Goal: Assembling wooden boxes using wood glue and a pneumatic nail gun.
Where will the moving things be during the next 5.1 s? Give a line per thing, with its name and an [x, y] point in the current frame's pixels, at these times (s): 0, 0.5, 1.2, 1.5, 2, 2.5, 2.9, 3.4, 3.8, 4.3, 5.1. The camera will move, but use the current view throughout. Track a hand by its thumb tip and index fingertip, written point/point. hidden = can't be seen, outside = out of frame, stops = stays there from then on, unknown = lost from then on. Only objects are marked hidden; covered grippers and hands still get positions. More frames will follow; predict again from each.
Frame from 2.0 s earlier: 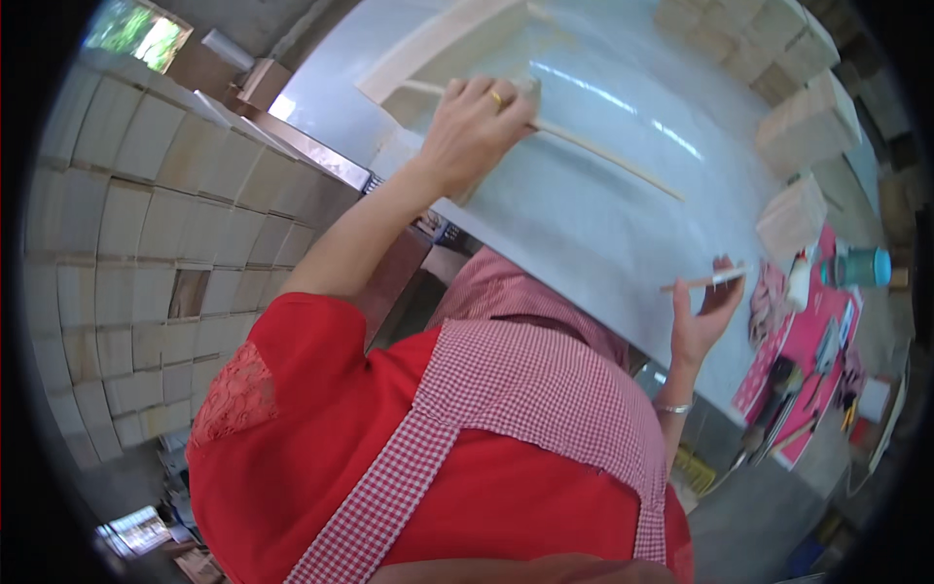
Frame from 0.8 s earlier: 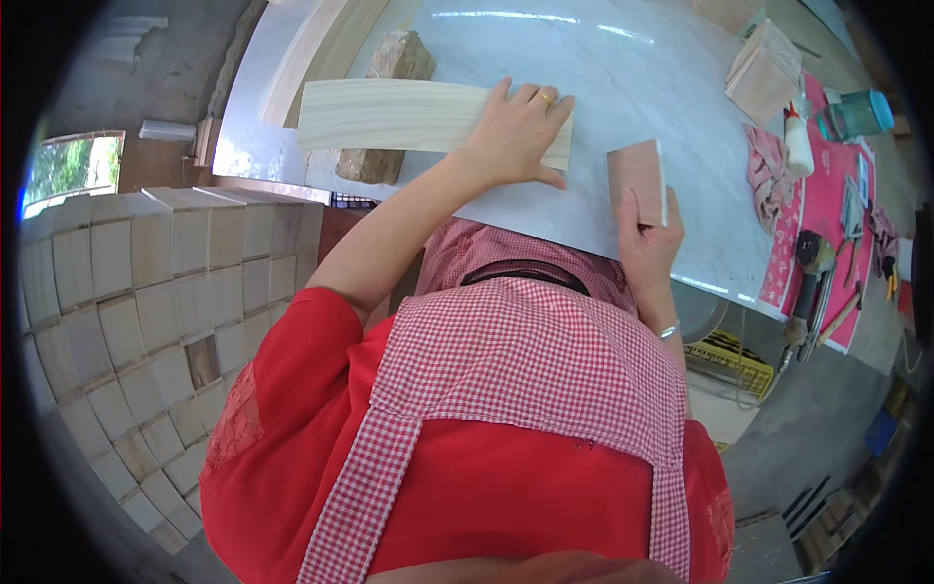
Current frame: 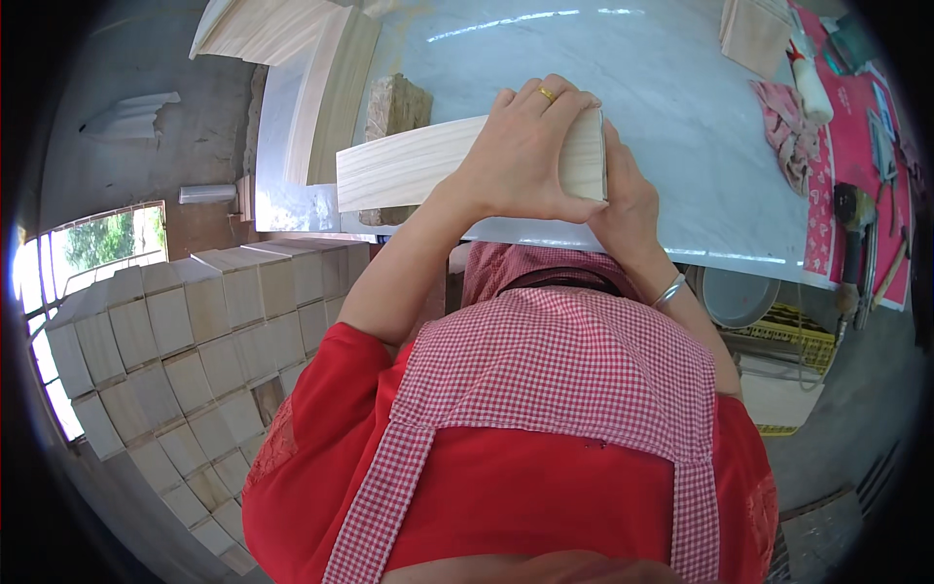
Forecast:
pneumatic nail gun: [854, 238] [854, 238] [854, 238] [854, 238] [854, 238] [854, 238] [854, 230] [862, 212] [754, 193] [734, 172] [672, 91]
left hand: [584, 196]/[594, 107] [585, 196]/[596, 107] [586, 196]/[595, 106] [588, 195]/[594, 105] [589, 192]/[594, 107] [594, 196]/[595, 109] [602, 194]/[599, 109] [612, 186]/[605, 102] stops
right hand: [578, 183]/[608, 118] [581, 182]/[606, 119] [581, 185]/[606, 120] [588, 208]/[619, 140] [593, 243]/[611, 189] [644, 236]/[655, 185] [839, 248]/[865, 238] [849, 228]/[859, 218] [761, 242]/[771, 180] [761, 214]/[760, 158] [719, 130]/[716, 81]

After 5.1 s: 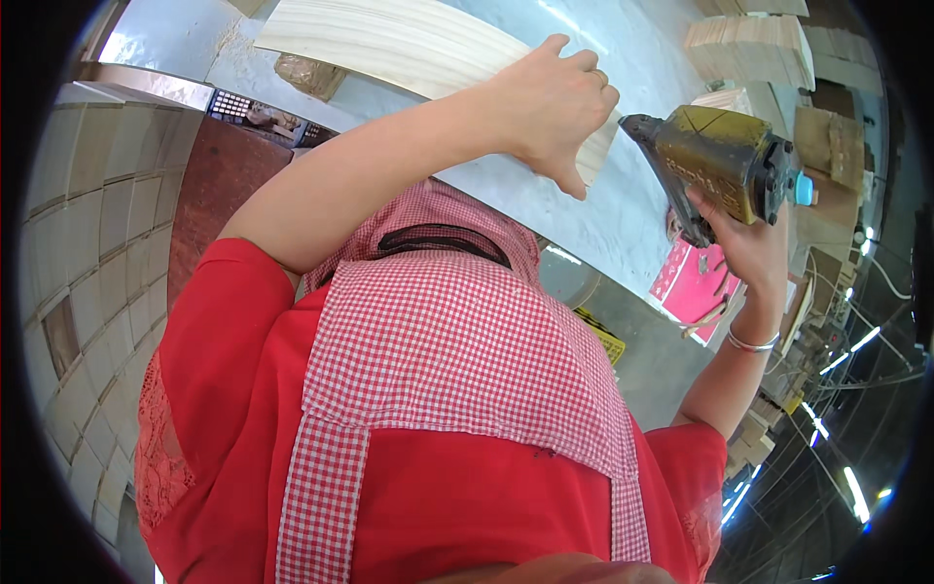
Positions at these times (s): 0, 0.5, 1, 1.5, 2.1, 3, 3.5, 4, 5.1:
long pale wooden board: [445, 61] [443, 53] [454, 59] [589, 76] [517, 121] [517, 121] [513, 113] [542, 111] [538, 113]
small square wooden end panel: hidden hidden hidden hidden [719, 135] [641, 240] [618, 214] [600, 176] [617, 187]
pneumatic nail gun: [715, 166] [710, 157] [723, 262] [702, 272] stops
left hand: [570, 175]/[588, 100] [570, 180]/[587, 102] [551, 85]/[528, 51] [565, 39]/[562, 41] [483, 161]/[486, 157] [610, 230]/[624, 190] [583, 215]/[621, 162] [607, 212]/[657, 155] [600, 212]/[653, 156]
right hand: [697, 193]/[712, 165] [693, 189]/[710, 160] [702, 275]/[728, 266] [687, 256]/[713, 262] [693, 117]/[730, 152] [616, 226]/[644, 215] [605, 211]/[625, 203] [572, 177]/[614, 162] [579, 190]/[624, 173]

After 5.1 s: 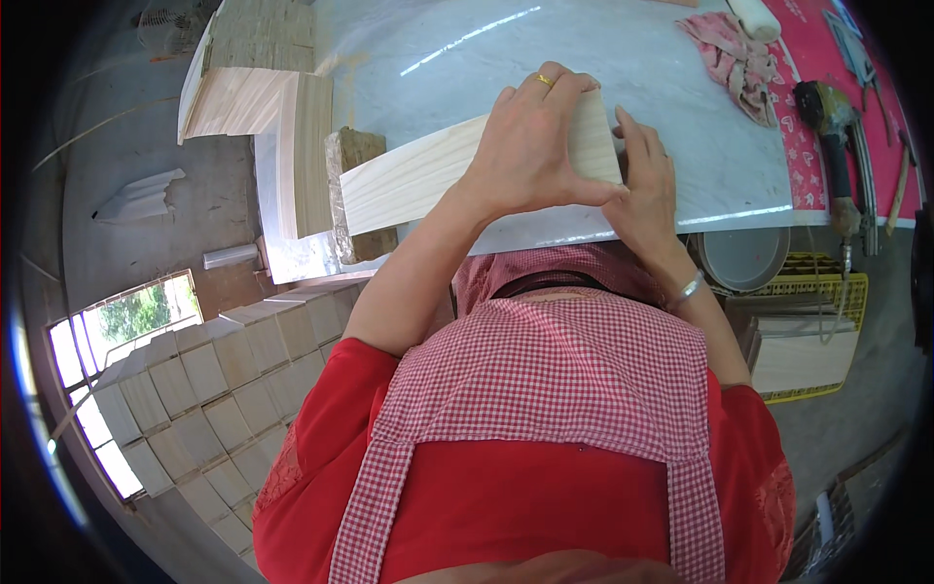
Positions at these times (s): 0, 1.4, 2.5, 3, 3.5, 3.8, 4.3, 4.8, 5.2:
right hand: [602, 172]/[619, 118] [589, 190]/[617, 99] [602, 93]/[578, 113] [608, 101]/[583, 102] [608, 195]/[612, 133] [605, 187]/[615, 135] [605, 192]/[618, 142] [621, 207]/[629, 157] [845, 178]/[870, 174]

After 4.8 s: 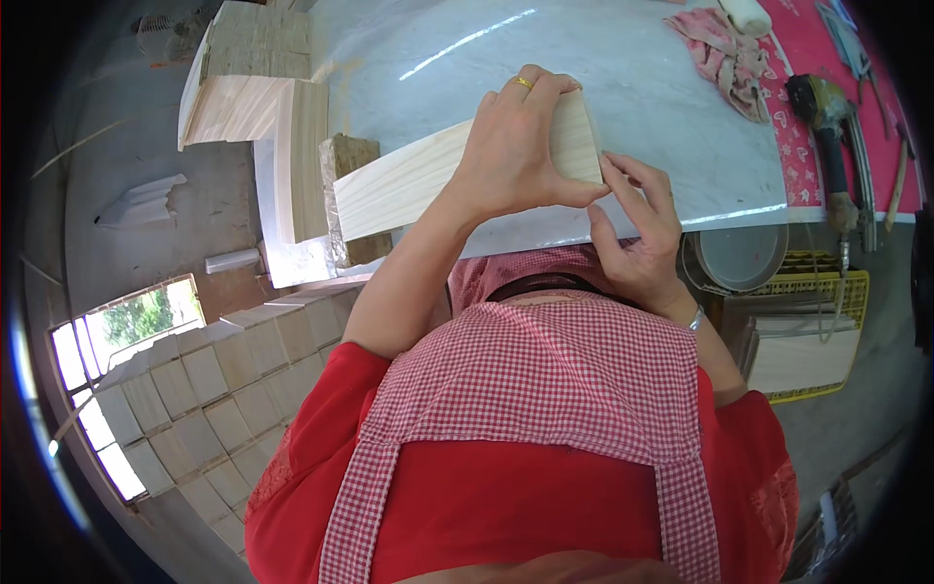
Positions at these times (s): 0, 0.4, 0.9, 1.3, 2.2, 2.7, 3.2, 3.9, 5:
long pale wooden board: [464, 169] [441, 179] [432, 175] [433, 176] [436, 178] [427, 179] [426, 179] [433, 210] [507, 199]
small square wooden end panel: hidden hidden [350, 260] [350, 260] [352, 261] [345, 262] [344, 261] hidden [389, 216]
small square wooden end panel: [597, 142] [562, 190] [543, 217] [546, 214] [553, 209] hidden hidden [422, 196] [572, 184]
pneumatic nail gun: [826, 133] [832, 129] [834, 120] [802, 121] [709, 138] [651, 62] [634, 44] [850, 103] [821, 164]
white glue bottle with red nozzle: [744, 13] [744, 13] [744, 13] [744, 13] [744, 13] [744, 13] [744, 13] [744, 13] outside
left hand: [593, 187]/[573, 92] [602, 175]/[576, 87] [614, 168]/[587, 77] unknown
right hand: [608, 208]/[614, 157] [841, 173]/[867, 168] [832, 145]/[846, 135] [809, 175]/[827, 167] [741, 186]/[734, 121] [704, 116]/[700, 52] [691, 89]/[686, 32] [855, 154]/[862, 111] outside

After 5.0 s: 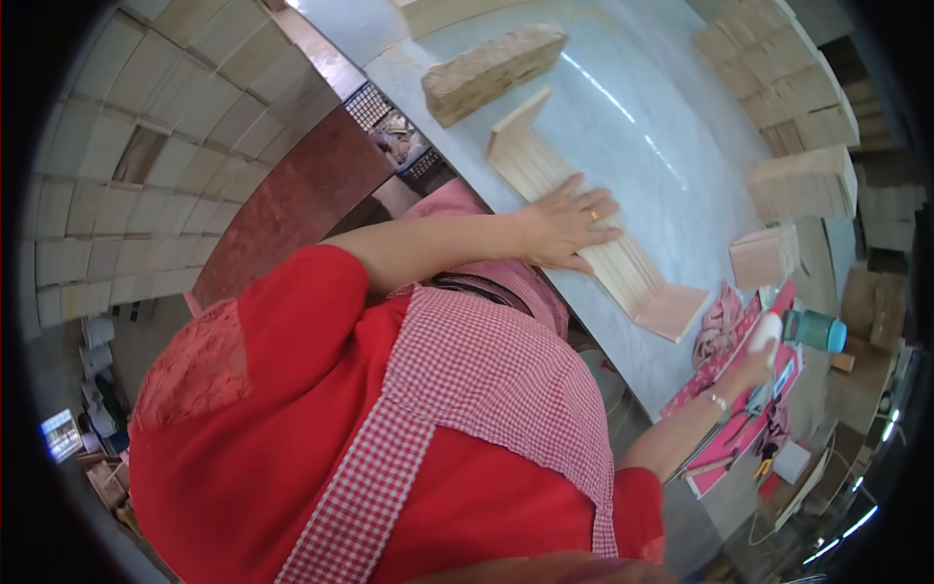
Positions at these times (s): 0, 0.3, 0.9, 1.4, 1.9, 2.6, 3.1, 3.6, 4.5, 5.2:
long pale wooden board: [581, 234] [591, 213] stops
small square wooden end panel: [518, 124] [535, 97] stops
small square wooden end panel: [671, 311] [689, 298] stops
white glue bottle with red nozzle: [765, 336] [771, 349] [610, 209] [619, 190] [666, 172] [704, 401] [718, 377] [749, 357] [747, 330] [751, 325]
long pale wooden board: hidden hidden hidden hidden hidden hidden hidden hidden outside [624, 53]
right hand: [770, 335]/[766, 347] [772, 363]/[768, 356] [603, 232]/[658, 213] [606, 210]/[666, 189] [663, 183]/[702, 183] [701, 420]/[727, 415] [715, 386]/[741, 384] [751, 360]/[762, 370] [750, 354]/[761, 361] [745, 238]/[746, 216]

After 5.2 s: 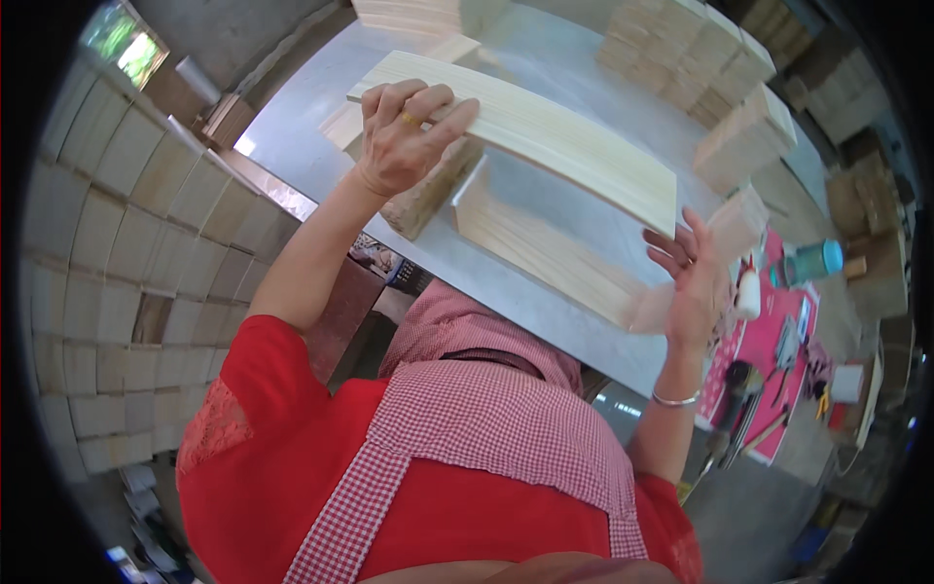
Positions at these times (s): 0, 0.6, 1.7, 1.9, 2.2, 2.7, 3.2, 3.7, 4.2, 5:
pneumatic nail gun: [737, 399] [737, 399] [737, 399] [737, 399] [737, 399] [737, 399] [737, 399] [737, 399] [738, 392] [748, 355]
long pale wooden board: [528, 128] [567, 209] [561, 233] [563, 239] [565, 238] [567, 239] [575, 244] [580, 245] [556, 232] [555, 212]
left hand: [451, 124]/[466, 104] [641, 308]/[689, 236] [622, 317]/[662, 257] [623, 318]/[660, 258] [623, 315]/[659, 258] [621, 317]/[657, 259] [620, 318]/[654, 257] [622, 312]/[654, 257] [628, 315]/[658, 256] [633, 313]/[665, 256]
right hand: [693, 235]/[689, 213] [665, 281]/[692, 257] [602, 325]/[641, 270] [601, 325]/[641, 270] [601, 324]/[642, 270] [603, 324]/[643, 270] [603, 337]/[654, 300] [605, 342]/[647, 310] [727, 406]/[750, 406] [736, 380]/[747, 370]

